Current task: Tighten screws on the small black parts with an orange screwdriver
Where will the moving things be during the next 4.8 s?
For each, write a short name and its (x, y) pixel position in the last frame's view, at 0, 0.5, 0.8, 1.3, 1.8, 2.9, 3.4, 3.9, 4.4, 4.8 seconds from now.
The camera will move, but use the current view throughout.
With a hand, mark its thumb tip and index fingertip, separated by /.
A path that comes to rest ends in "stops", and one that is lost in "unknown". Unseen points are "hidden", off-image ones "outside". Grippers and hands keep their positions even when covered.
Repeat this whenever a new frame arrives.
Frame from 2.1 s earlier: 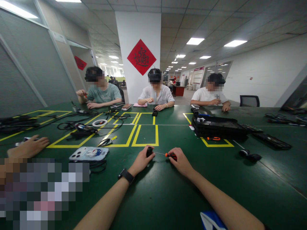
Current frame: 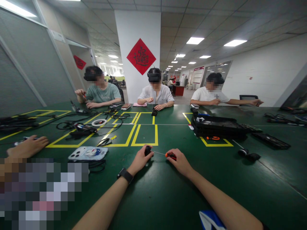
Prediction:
small black part with white band: (148, 150) (147, 150) (148, 150) (148, 150) (147, 150) (206, 149) (274, 173) (278, 176) stops
left hand: (153, 152)/(152, 148) (153, 151)/(152, 148) (152, 151)/(152, 148) (153, 152)/(152, 148) (152, 151)/(151, 147) (155, 158)/(155, 150) (153, 159)/(153, 155) (156, 156)/(155, 157) (160, 155)/(160, 150) (162, 159)/(165, 153)
right hand: (169, 158)/(167, 155) (169, 157)/(167, 155) (169, 157)/(167, 155) (169, 157)/(167, 155) (170, 157)/(170, 155) (208, 152)/(208, 147) (278, 178)/(281, 175) (203, 173)/(200, 171) (160, 156)/(159, 155) (177, 153)/(175, 154)

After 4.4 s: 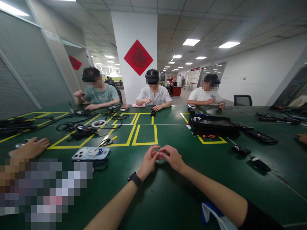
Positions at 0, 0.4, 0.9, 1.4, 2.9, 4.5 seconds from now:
small black part with white band: (260, 164) (260, 164) (257, 164) (256, 164) (256, 161) (202, 163)
left hand: (160, 152)/(160, 148) (163, 156)/(166, 151) (162, 157)/(165, 153) (163, 157)/(166, 156) stops
right hand: (161, 153)/(160, 152) (176, 150)/(174, 151) unknown

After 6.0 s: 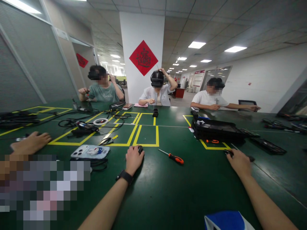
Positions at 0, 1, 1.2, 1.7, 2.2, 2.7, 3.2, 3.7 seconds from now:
small black part with white band: (140, 149) (141, 149) (141, 150) (141, 150) (143, 151) (148, 151) (145, 151) (144, 150)
small black part with white band: (229, 153) (184, 153) (162, 156) (145, 153) (147, 151) hidden hidden hidden
small plain black part: (251, 159) (251, 159) (251, 159) (251, 159) (251, 159) (246, 158) (244, 157) (181, 164)
left hand: (143, 151)/(140, 146) (143, 151)/(141, 145) (143, 151)/(142, 144) (145, 149)/(144, 145) (150, 153)/(144, 145) (152, 153)/(151, 144) (148, 152)/(147, 145) (147, 151)/(146, 143)
right hand: (228, 154)/(230, 151) (186, 158)/(183, 151) (163, 161)/(161, 155) (145, 157)/(142, 149) (155, 153)/(153, 144) (236, 154)/(242, 150) (238, 157)/(242, 154) (180, 171)/(175, 159)

